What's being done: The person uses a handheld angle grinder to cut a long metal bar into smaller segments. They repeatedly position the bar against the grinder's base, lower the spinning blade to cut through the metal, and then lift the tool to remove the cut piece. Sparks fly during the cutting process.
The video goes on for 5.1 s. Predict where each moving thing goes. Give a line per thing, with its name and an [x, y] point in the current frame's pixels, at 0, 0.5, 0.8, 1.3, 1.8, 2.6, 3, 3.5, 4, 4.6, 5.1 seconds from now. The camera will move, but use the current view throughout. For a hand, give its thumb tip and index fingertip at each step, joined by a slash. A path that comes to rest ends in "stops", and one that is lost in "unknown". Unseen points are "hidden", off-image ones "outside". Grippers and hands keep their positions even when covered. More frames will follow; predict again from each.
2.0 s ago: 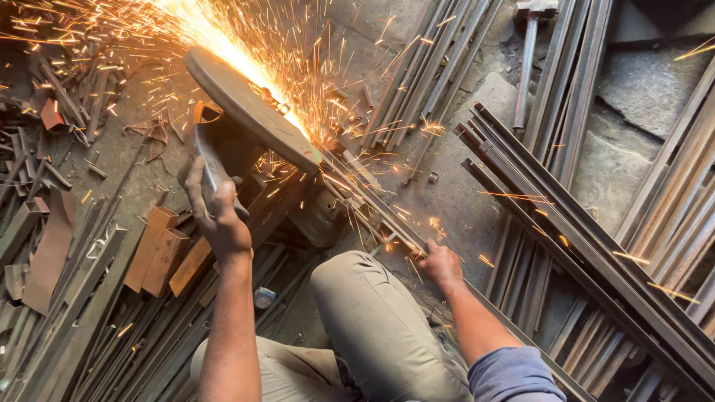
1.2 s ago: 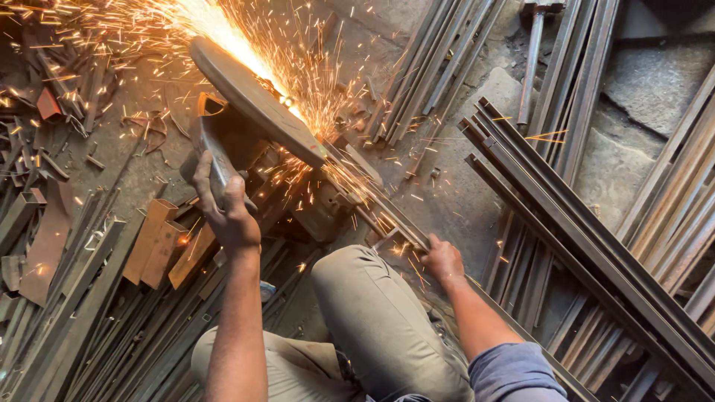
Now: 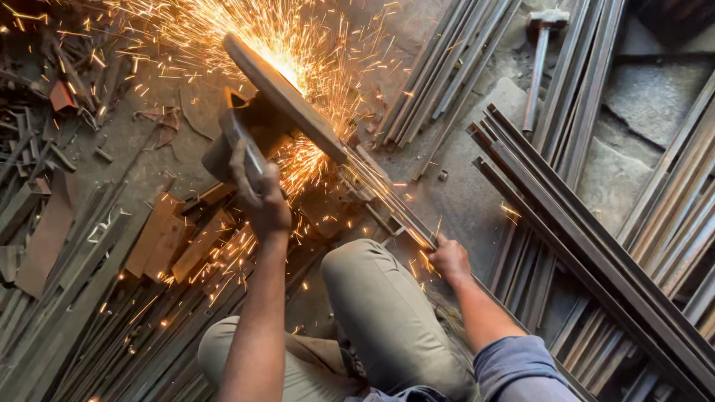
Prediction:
chop saw cutting head: [276, 106] [269, 114] [259, 105] [259, 92] [254, 86] [245, 85] [245, 92] [245, 104] stops
long metal bar: [461, 268] [461, 262] [461, 262] [460, 253] [484, 235] [488, 239] [466, 265] [474, 269] [478, 267] [473, 254] [470, 257]
left hand: [271, 170]/[244, 145] [272, 163]/[243, 136] [249, 138]/[223, 113] [235, 108]/[211, 85] [225, 97]/[205, 77] [192, 89]/[180, 73] [186, 93]/[180, 78] [194, 97]/[184, 82] [196, 101]/[183, 86] [201, 101]/[185, 85] [202, 103]/[189, 86]
right hand: [428, 252]/[435, 241] [433, 252]/[439, 238] [421, 242]/[438, 234] [427, 236]/[434, 229] [465, 218]/[467, 220] [469, 222]/[474, 237] [441, 247]/[446, 243] [441, 260]/[447, 261] [451, 257]/[462, 265] [445, 248]/[456, 251] [440, 250]/[445, 250]

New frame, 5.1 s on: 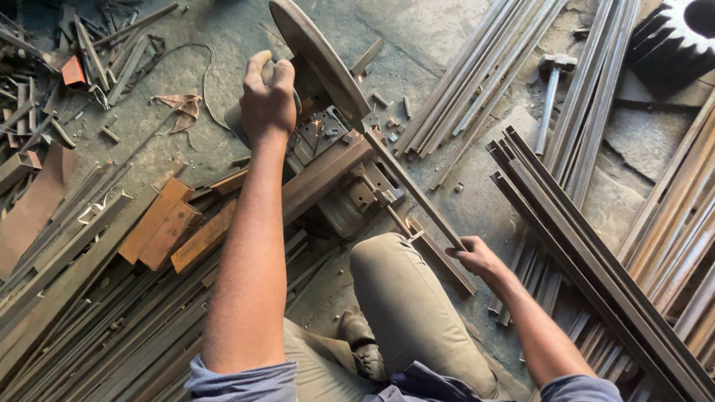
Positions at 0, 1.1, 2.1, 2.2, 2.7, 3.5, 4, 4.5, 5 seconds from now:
chop saw cutting head: [313, 69] [311, 67] [315, 77] [314, 75] [312, 76] [313, 77] [313, 78] [317, 83] [317, 91]
long metal bar: [475, 261] [494, 293] [664, 265] [712, 271] [701, 175] [487, 259] [469, 267] [461, 265] [460, 263]
left hand: [282, 60]/[264, 50] [278, 59]/[257, 54] [303, 68]/[282, 61] [302, 66]/[280, 58] [299, 66]/[279, 60] [300, 55]/[264, 37] [296, 61]/[256, 54] [319, 78]/[271, 67] [329, 96]/[279, 83]
right hand: [447, 252]/[451, 255] [574, 346]/[529, 335] outside outside outside [466, 249]/[479, 248] [444, 247]/[453, 250] [442, 244]/[446, 248] [439, 241]/[443, 247]

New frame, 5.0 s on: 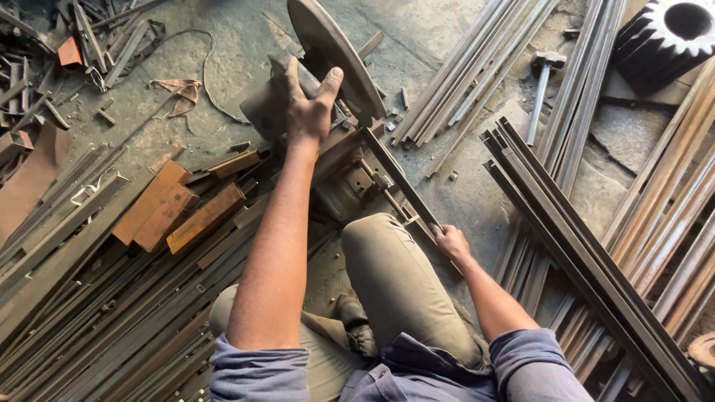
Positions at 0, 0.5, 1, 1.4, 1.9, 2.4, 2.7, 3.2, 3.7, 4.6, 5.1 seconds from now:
chop saw cutting head: [326, 67] [329, 70] [327, 75] [328, 76] [328, 70] [330, 68] [330, 67] [330, 69] [333, 68] [333, 65] [330, 52]
left hand: [338, 71]/[288, 59] [339, 80]/[294, 61] [330, 96]/[302, 79] [331, 93]/[301, 74] [328, 93]/[298, 72] [328, 97]/[300, 76] [328, 99]/[301, 79] [332, 98]/[302, 77] [335, 102]/[307, 80] [331, 87]/[306, 65] [314, 52]/[294, 37]
right hand: [432, 225]/[435, 231] [422, 232]/[431, 231] [419, 236]/[427, 234] [419, 237]/[425, 233] [420, 235]/[426, 232] [421, 227]/[426, 233] [426, 221]/[428, 232] [426, 221]/[427, 230] [428, 219]/[427, 225] [423, 222]/[429, 226] [432, 227]/[438, 221]

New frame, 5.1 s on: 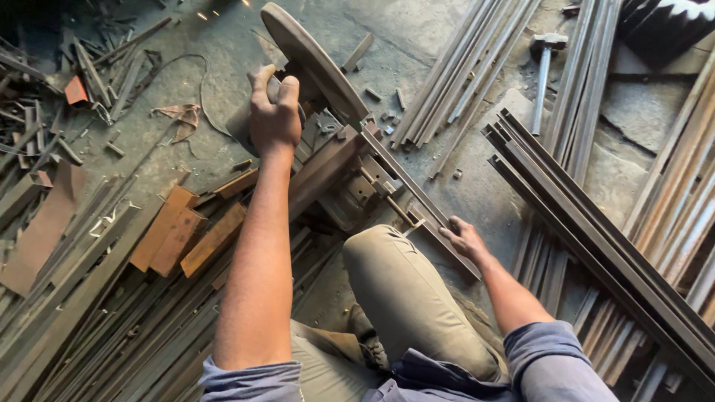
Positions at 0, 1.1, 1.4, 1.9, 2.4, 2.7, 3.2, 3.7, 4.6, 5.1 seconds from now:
left hand: [289, 75]/[270, 62] [286, 75]/[266, 61] [292, 78]/[271, 64] [298, 86]/[276, 68] [310, 99]/[286, 81] [314, 103]/[289, 84] [298, 84]/[276, 69] [279, 56]/[260, 47] [288, 66]/[267, 55] [290, 66]/[269, 55]

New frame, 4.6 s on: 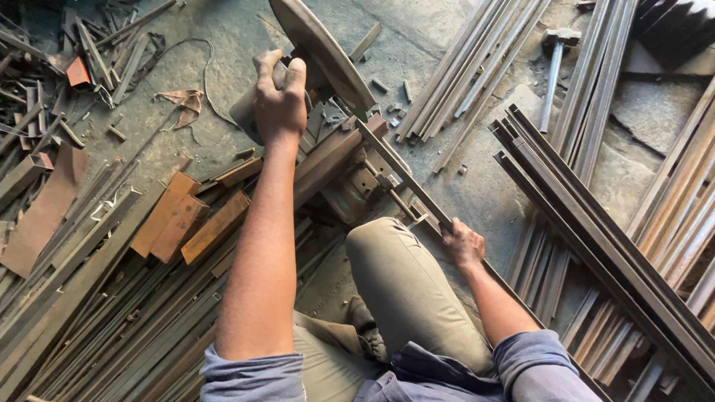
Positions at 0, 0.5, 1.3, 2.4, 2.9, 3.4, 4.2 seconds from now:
long metal bar: [468, 248] [468, 248] [476, 247] [519, 307] [558, 111] [498, 72] [498, 72]
long dark metal bar: [608, 276] [608, 276] [608, 276] [608, 276] [608, 276] [608, 276] [623, 311]
left hand: [297, 62]/[276, 50] [299, 62]/[278, 50] [294, 59]/[274, 48] [298, 75]/[280, 64] [294, 89]/[279, 78] [292, 79]/[278, 68] [292, 74]/[278, 59]
right hand: [443, 232]/[452, 227] [443, 231]/[453, 226] [445, 225]/[458, 223] [508, 287]/[507, 307] [571, 66]/[588, 66] [499, 169]/[492, 162] [536, 225]/[551, 219]

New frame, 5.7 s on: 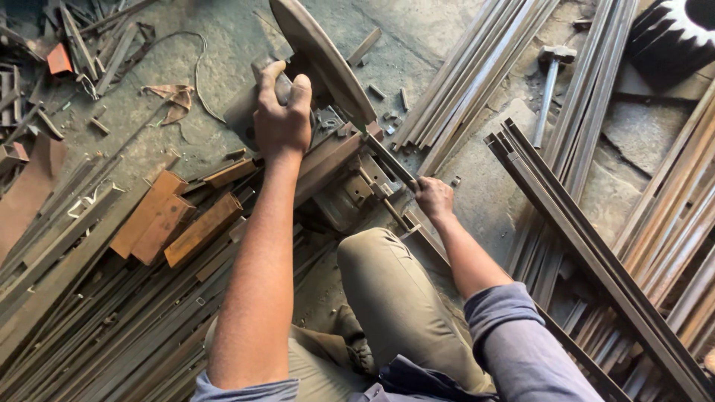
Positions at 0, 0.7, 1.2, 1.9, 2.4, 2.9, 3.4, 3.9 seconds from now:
chop saw cutting head: [315, 69] [317, 68] [314, 69] [313, 84] stops
long dark metal bar: [492, 264] [494, 263] [480, 270] [476, 270] [472, 267] stops
left hand: [302, 78]/[279, 62] [306, 76]/[281, 60] [301, 75]/[278, 60] [314, 102]/[282, 82] [317, 105]/[283, 83] [319, 114]/[284, 90] stops
right hand: [411, 182]/[417, 185] [469, 240]/[473, 242] [455, 244]/[463, 250] [421, 226]/[427, 217] [420, 223]/[425, 215] [415, 223]/[424, 219] stops

